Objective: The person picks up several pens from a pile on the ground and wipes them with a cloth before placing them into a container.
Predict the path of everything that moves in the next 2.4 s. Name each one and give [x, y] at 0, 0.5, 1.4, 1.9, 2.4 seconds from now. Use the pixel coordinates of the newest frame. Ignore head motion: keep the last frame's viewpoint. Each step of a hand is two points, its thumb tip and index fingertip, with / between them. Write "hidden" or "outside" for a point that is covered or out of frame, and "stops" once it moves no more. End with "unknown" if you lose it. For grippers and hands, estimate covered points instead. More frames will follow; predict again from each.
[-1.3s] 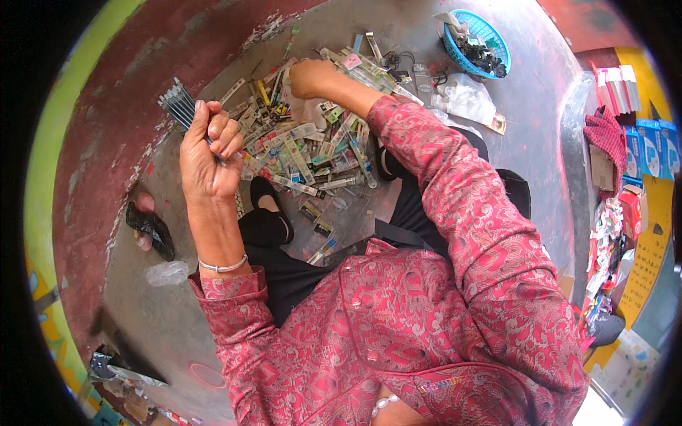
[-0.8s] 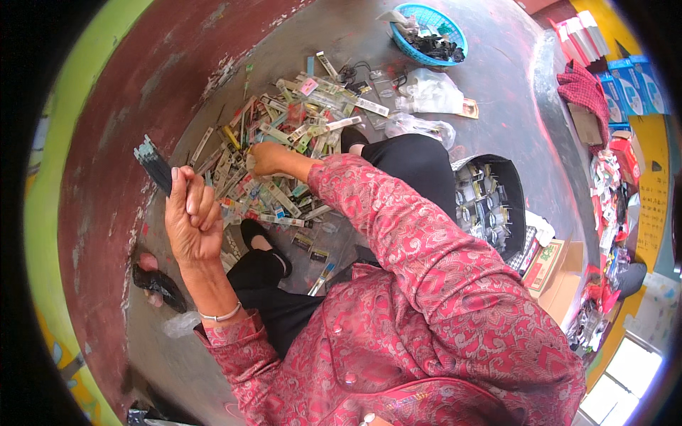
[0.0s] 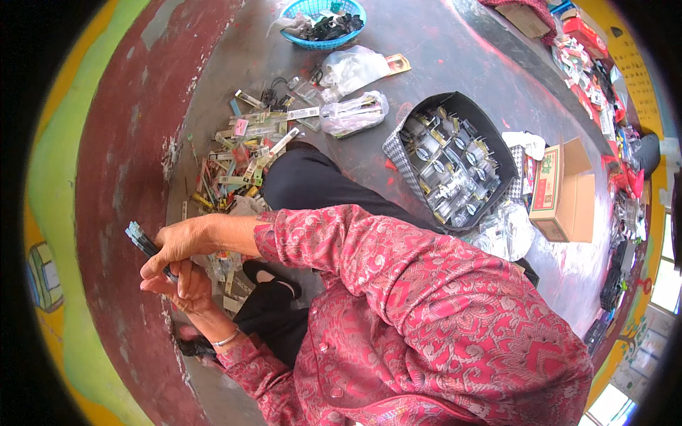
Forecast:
bundle of black pen refills with light blue tips: [152, 251] [156, 236] [166, 249] [169, 242] [185, 270]
left hand: [144, 283]/[170, 270] [141, 260]/[158, 239] [158, 263]/[172, 245] [149, 272]/[179, 240] [162, 273]/[185, 264]
right hand: [150, 274]/[163, 275] [147, 247]/[157, 259] [158, 271]/[173, 259] [148, 248]/[161, 243] [156, 277]/[163, 269]

